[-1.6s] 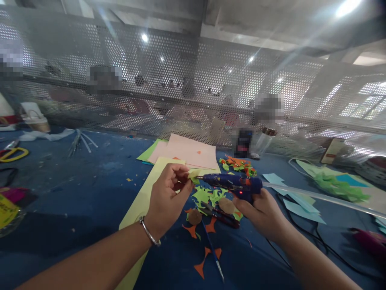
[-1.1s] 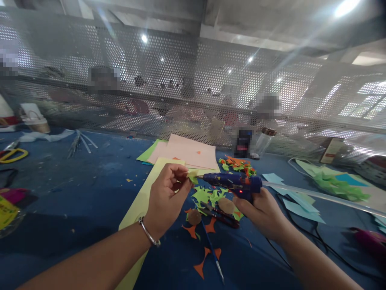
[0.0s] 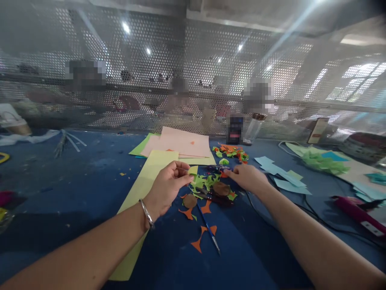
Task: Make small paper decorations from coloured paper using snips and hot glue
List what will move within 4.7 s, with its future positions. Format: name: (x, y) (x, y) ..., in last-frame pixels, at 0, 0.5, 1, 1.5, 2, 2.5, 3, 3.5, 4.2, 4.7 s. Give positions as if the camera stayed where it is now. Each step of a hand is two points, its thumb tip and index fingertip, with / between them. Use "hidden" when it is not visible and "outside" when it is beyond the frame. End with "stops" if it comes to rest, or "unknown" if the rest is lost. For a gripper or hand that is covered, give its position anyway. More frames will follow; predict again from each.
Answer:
small green paper decoration: (193, 171) (201, 183) (202, 184) (201, 185) (201, 184) (202, 185) (202, 185) (205, 206) stops
dark thread snips: (218, 199) (218, 199) (218, 199) (218, 199) (218, 199) (218, 199) (218, 199) hidden hidden (209, 194)
left hand: (195, 177)/(190, 170) (201, 187)/(198, 177) (203, 188)/(200, 178) (201, 185)/(198, 180) (202, 184)/(198, 184) (204, 189)/(200, 182) (203, 186)/(202, 182) (194, 190)/(193, 189) (201, 215)/(195, 202) (177, 169)/(174, 172)
right hand: (224, 170)/(236, 180) (207, 187)/(206, 184) (207, 188)/(206, 190) (203, 195)/(202, 187) (206, 189)/(205, 190) (208, 187)/(206, 191) (209, 186)/(210, 191) (212, 200)/(216, 204) (211, 200)/(215, 204) (215, 200)/(218, 201)

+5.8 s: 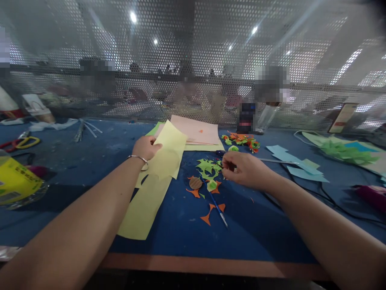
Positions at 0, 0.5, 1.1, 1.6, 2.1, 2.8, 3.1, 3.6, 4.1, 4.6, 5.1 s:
dark thread snips: (224, 166) (225, 165) (228, 165) (229, 165) (227, 166) (238, 134) (244, 134) (236, 141) (241, 140) (228, 147) (223, 151)
long yellow paper strip: (148, 198) (148, 198) (148, 198) (157, 188) (179, 142) (214, 140) (214, 139) (204, 136) (185, 114) (199, 154) (174, 214)
left hand: (161, 146)/(157, 147) (172, 149)/(171, 141) (150, 230)/(164, 199) (140, 212)/(144, 191) (163, 141)/(161, 134) (210, 161)/(219, 155) (197, 132)/(196, 134) (214, 148)/(208, 134) (176, 118)/(165, 129) (206, 161)/(202, 137) (212, 178)/(209, 175)
right hand: (226, 171)/(228, 171) (226, 171)/(228, 171) (228, 170)/(229, 170) (227, 170)/(229, 170) (227, 169)/(230, 169) (231, 139)/(236, 151) (229, 145)/(238, 149) (220, 154)/(221, 154) (224, 152)/(228, 154) (219, 161)/(224, 162) (214, 163)/(219, 165)

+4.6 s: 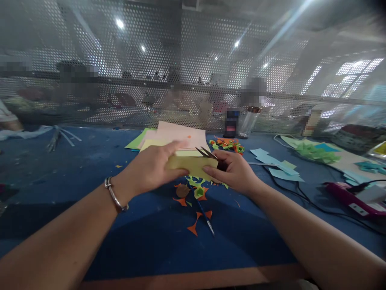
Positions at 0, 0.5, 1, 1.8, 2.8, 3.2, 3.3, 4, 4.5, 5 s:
dark thread snips: (210, 156) (206, 160) (205, 164) (205, 160) (206, 161) (205, 162) (206, 162) (205, 163) (204, 165) (203, 167)
long yellow paper strip: (182, 164) (155, 230) (160, 228) (161, 226) (159, 224) (159, 224) (158, 224) (159, 225) (161, 227) (160, 228)
left hand: (190, 170)/(186, 146) (196, 188)/(194, 184) (202, 184)/(198, 184) (198, 170)/(196, 167) (196, 173)/(196, 169) (196, 175)/(197, 171) (196, 175)/(197, 171) (195, 171)/(196, 172) (195, 171)/(199, 170) (196, 172)/(197, 175)
right hand: (203, 170)/(208, 171) (198, 172)/(204, 174) (196, 171)/(201, 173) (201, 163)/(204, 163) (202, 168)/(205, 168) (201, 170)/(206, 170) (201, 170)/(206, 170) (201, 169)/(206, 171) (201, 170)/(206, 172) (200, 173)/(205, 175)

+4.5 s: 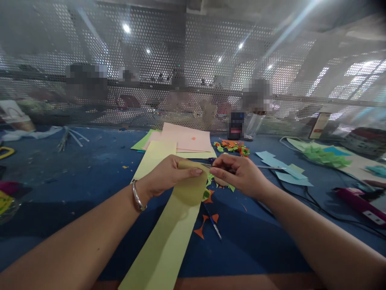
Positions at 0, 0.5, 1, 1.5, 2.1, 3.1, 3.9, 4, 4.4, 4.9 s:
long yellow paper strip: (170, 229) (169, 230) (169, 229) (168, 228) (166, 230) (164, 232) (162, 232) (163, 232) (163, 231) (167, 230)
left hand: (204, 173)/(207, 172) (205, 174)/(206, 176) (206, 175)/(206, 177) (206, 176)/(205, 180) (206, 177)/(205, 182) (207, 180)/(203, 186) (206, 181)/(205, 185) (206, 180)/(205, 183) (203, 174)/(206, 178) (205, 177)/(206, 181)

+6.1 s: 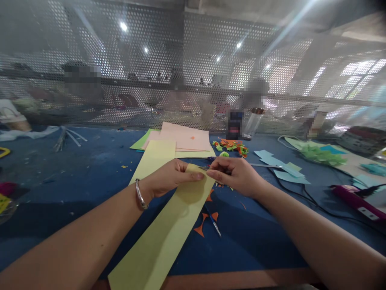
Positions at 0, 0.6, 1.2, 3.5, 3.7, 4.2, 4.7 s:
long yellow paper strip: (167, 227) (167, 227) (168, 227) (175, 227) (176, 226) (178, 229) (179, 229)

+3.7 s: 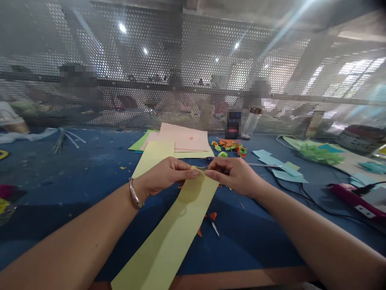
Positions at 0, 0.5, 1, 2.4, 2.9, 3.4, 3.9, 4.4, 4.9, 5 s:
dark thread snips: (207, 168) (206, 170) (207, 171) (208, 171) (207, 170) (215, 170) (220, 177) stops
long yellow paper strip: (171, 227) (173, 230) (175, 230) (173, 230) (163, 229) (164, 206) (164, 189) stops
right hand: (205, 174)/(210, 178) (204, 175)/(209, 178) (205, 175)/(209, 178) (204, 176)/(210, 179) (205, 174)/(210, 178) (213, 173)/(221, 175) (220, 180)/(226, 180) stops

